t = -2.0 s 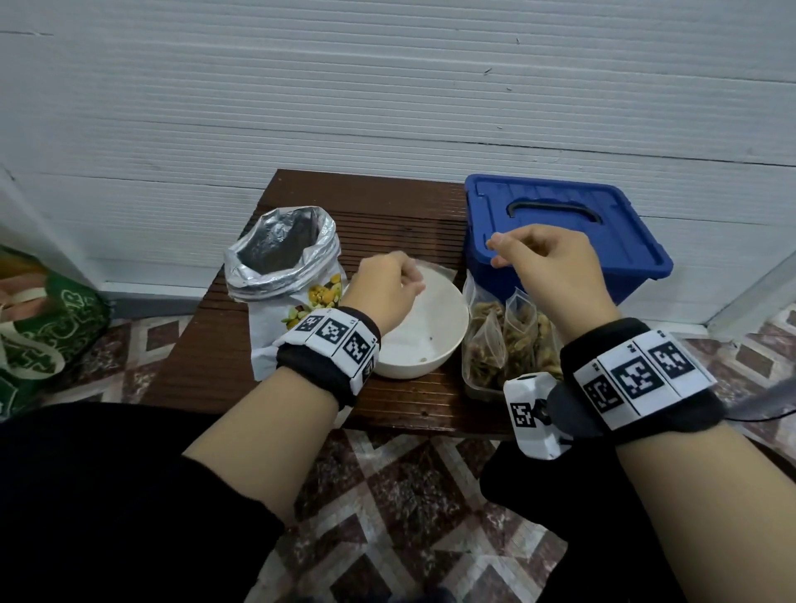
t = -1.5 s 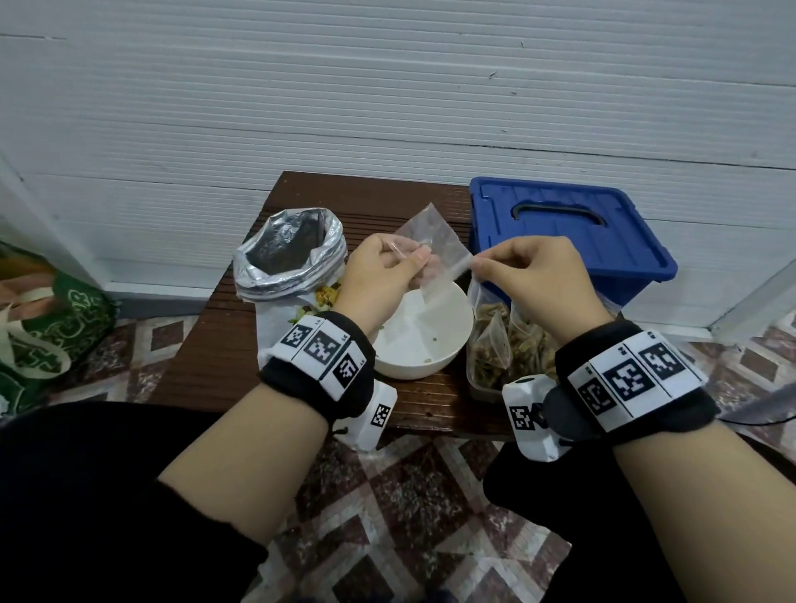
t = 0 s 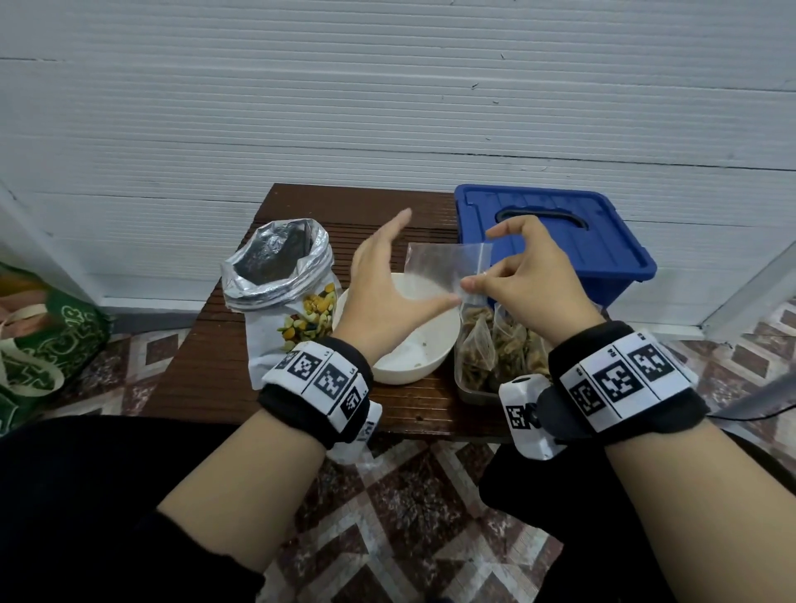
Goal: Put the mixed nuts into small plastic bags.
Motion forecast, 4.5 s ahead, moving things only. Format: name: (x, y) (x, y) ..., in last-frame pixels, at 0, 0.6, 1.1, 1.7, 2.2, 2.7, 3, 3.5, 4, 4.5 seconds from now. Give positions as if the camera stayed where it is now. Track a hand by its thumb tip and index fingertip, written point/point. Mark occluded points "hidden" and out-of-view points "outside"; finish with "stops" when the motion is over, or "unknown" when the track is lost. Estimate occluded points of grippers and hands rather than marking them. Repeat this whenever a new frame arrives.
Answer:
small clear zip bag: (446, 266) (438, 274) (404, 259) (218, 210) (224, 240) (239, 260) (245, 263) (248, 269) (220, 252) (211, 262)
metal spoon: hidden hidden hidden hidden (296, 251) (289, 294) (300, 286) (306, 296) (328, 261) (343, 222)
left hand: (461, 295)/(412, 217) (470, 301)/(454, 258) (431, 279)/(416, 247) (257, 224)/(229, 207) (267, 255)/(233, 236) (274, 284)/(256, 246) (279, 288)/(261, 248) (283, 292)/(263, 251) (261, 273)/(236, 235) (245, 283)/(237, 235)
right hand: (459, 282)/(488, 237) (464, 251)/(468, 249) (463, 242)/(457, 243) (328, 232)/(323, 235) (296, 242)/(297, 229) (283, 269)/(293, 282) (299, 258)/(311, 269) (308, 258)/(318, 285) (369, 203)/(358, 231) (404, 168)/(388, 191)

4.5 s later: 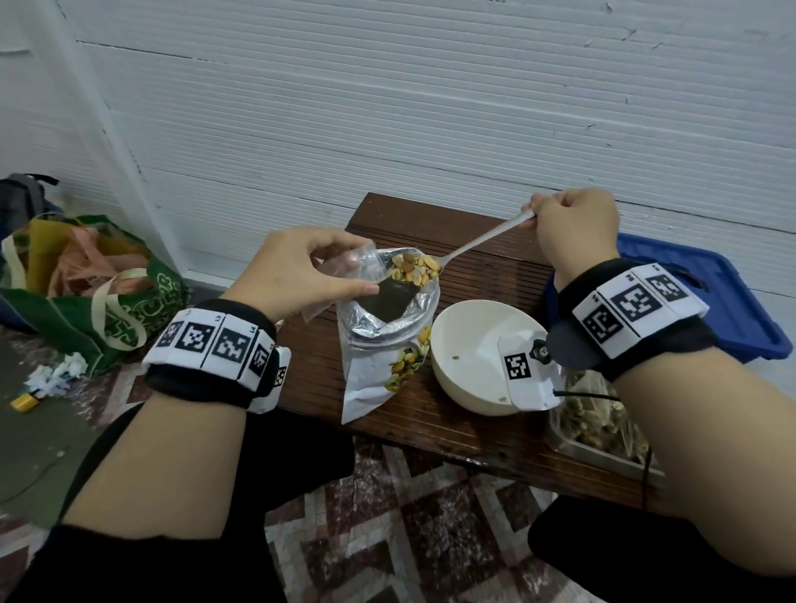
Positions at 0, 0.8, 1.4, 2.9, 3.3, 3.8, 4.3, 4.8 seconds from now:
small clear zip bag: (352, 267) (381, 268) (352, 254) (353, 266) (372, 264) (356, 256) (361, 264) (363, 266)
metal spoon: (465, 247) (433, 235) (422, 254) (454, 231) (434, 227) (440, 181) (410, 285) (406, 294)
left hand: (382, 293)/(376, 246) (411, 289)/(396, 256) (383, 266)/(369, 250) (379, 291)/(370, 249) (397, 291)/(388, 259) (386, 274)/(373, 248) (390, 287)/(381, 252) (390, 286)/(378, 251)
right hand: (540, 206)/(519, 225) (482, 178)/(467, 202) (455, 187)/(449, 205) (522, 172)/(510, 195) (492, 170)/(485, 196) (516, 99)/(503, 115) (407, 244)/(408, 258) (406, 260)/(416, 285)

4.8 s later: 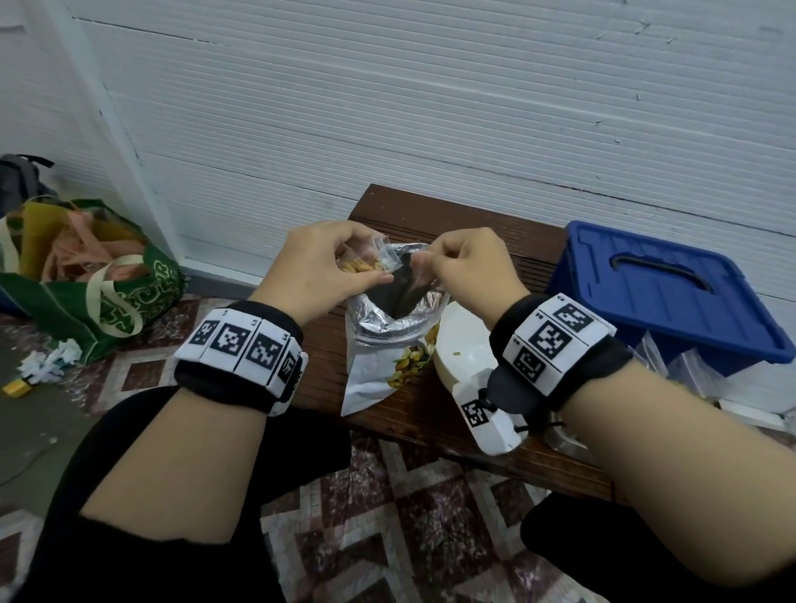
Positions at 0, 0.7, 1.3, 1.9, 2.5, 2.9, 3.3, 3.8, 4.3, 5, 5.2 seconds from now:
small clear zip bag: (367, 259) (357, 254) (365, 257) (360, 234) (355, 230) (387, 218) (531, 254) (661, 350) (699, 366) (752, 410) (732, 413)
metal spoon: (410, 288) (451, 245) (456, 221) (441, 174) (433, 280) (420, 274) stops
left hand: (394, 281)/(382, 244) (384, 275)/(373, 237) (396, 283)/(385, 238) (392, 252)/(376, 221) (384, 229)/(370, 207) (417, 228)/(406, 190) (570, 282)/(557, 221) (709, 379)/(688, 315) (736, 363)/(731, 321) (690, 341)/(690, 323) (680, 342)/(683, 326)
right hand: (411, 254)/(421, 280) (514, 193)/(507, 216) (531, 165)/(517, 184) (516, 102)/(499, 115) (452, 227)/(454, 255) (437, 233)/(455, 242) (566, 223)/(577, 269) (691, 314)/(689, 352) (760, 369)/(732, 353) (794, 394)/outside (767, 405)/(792, 427)

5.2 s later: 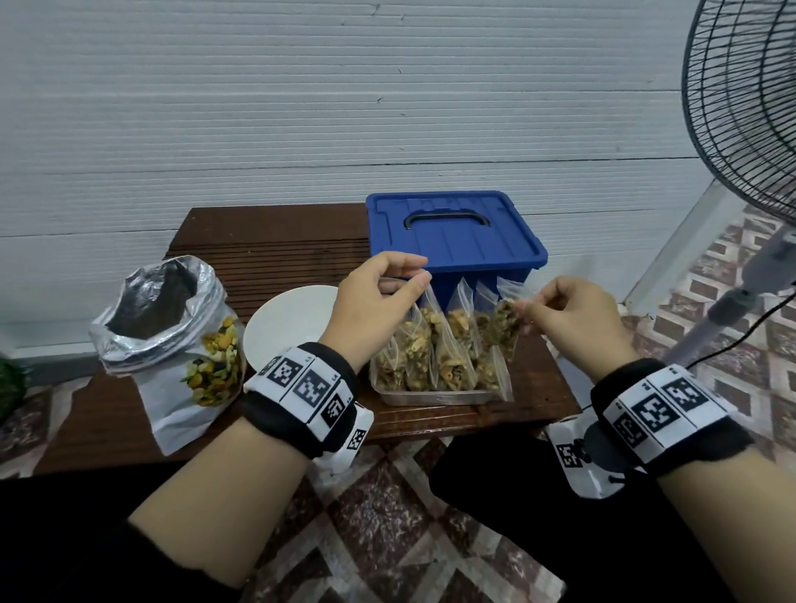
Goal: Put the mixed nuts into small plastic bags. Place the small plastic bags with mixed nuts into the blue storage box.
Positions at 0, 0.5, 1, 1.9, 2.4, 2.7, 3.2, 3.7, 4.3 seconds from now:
small clear zip bag: (506, 318) (490, 320) stops
foil mixed nuts pouch: (173, 352) (173, 352) (173, 352) (173, 352) (167, 350) (178, 343) (179, 345) (180, 347) (155, 341)
metal spoon: (155, 290) (155, 290) (155, 290) (155, 290) (170, 301) (203, 245) (312, 323) (322, 355) (317, 344)
left hand: (424, 276)/(425, 260) (417, 276)/(420, 263) (368, 256)/(370, 240) (125, 289)/(110, 284) (130, 288)/(118, 278) (142, 279)/(132, 268) (145, 280)/(135, 274) (143, 278)/(131, 279) (126, 297)/(120, 273)
right hand: (515, 303)/(533, 314) (492, 328)/(511, 327) (500, 243)/(506, 257) (169, 261)/(171, 248) (166, 274)/(168, 277) (249, 181)/(246, 184) (361, 300)/(356, 313) (331, 363)/(342, 369) (198, 258)/(231, 263)

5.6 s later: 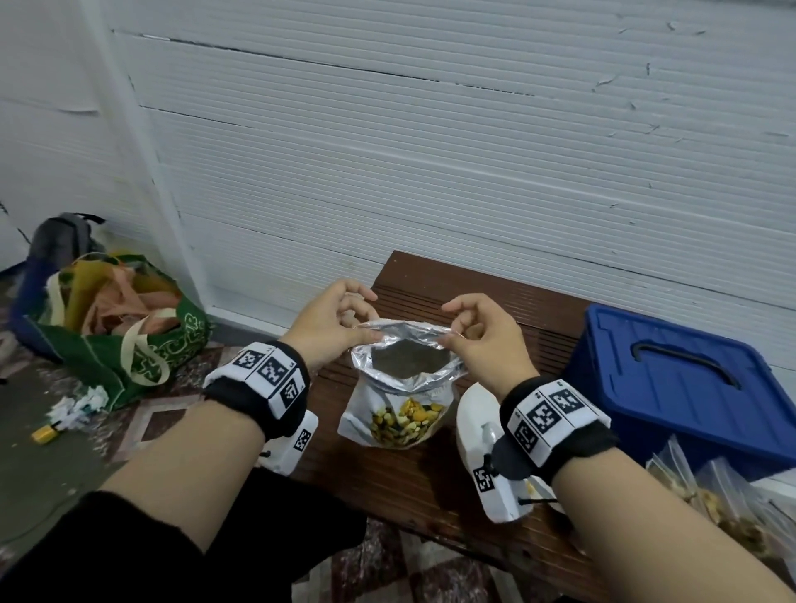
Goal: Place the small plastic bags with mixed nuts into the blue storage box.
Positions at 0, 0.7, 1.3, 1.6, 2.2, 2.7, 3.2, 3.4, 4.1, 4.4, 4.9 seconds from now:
foil mixed nuts pouch: (402, 383) (400, 369) (401, 357) (405, 358) (410, 357) (402, 357) (408, 363) stops
left hand: (386, 340)/(376, 303) (366, 353)/(359, 328) (361, 334)/(355, 298) (371, 311)/(359, 301) (366, 333)/(360, 294) (364, 295)/(350, 290) (370, 306)/(361, 300) (369, 304)/(360, 304) (401, 312)/(395, 310) (417, 316)/(411, 318) (411, 320)/(404, 314)
right hand: (442, 340)/(443, 314) (443, 342)/(449, 333) (454, 340)/(468, 299) (459, 322)/(468, 326) (474, 342)/(467, 316) (479, 319)/(472, 313) (477, 318)/(476, 323) (477, 317)/(477, 322) (462, 321)/(463, 322) (435, 325)/(442, 326) (417, 317)/(426, 319)

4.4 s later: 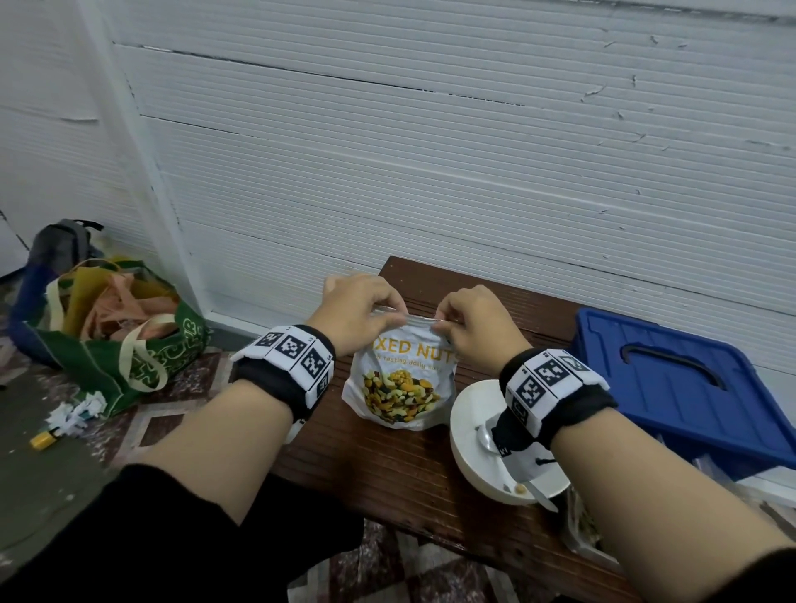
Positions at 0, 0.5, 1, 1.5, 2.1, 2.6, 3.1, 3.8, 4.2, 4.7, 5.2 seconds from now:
foil mixed nuts pouch: (403, 370) (402, 371) (403, 370) (411, 377) (404, 366) (410, 322) (429, 286) (440, 289) stops
metal spoon: (504, 458) (504, 458) (504, 458) (497, 460) (493, 461) (454, 427) (411, 384) (401, 385) stops
white bowl: (504, 443) (504, 443) (504, 443) (504, 443) (500, 436) (459, 411) (409, 375) (398, 371) stops
left hand: (410, 320)/(405, 322) (405, 324)/(398, 318) (400, 322)/(394, 320) (415, 318)/(413, 322) (410, 308)/(410, 311) (411, 269)/(411, 273) (429, 240)/(430, 244) (455, 249)/(455, 225) (570, 362)/(567, 345) (587, 414)/(572, 442) (575, 412)/(575, 460)
right hand: (428, 328)/(435, 330) (411, 321)/(419, 323) (454, 332)/(457, 334) (472, 430)/(484, 416) (481, 507)/(479, 513) (457, 494)/(455, 490) (417, 438)/(413, 437) (444, 353)/(441, 341) (713, 372)/(703, 364) (762, 502)/(734, 539) (778, 498)/(739, 542)

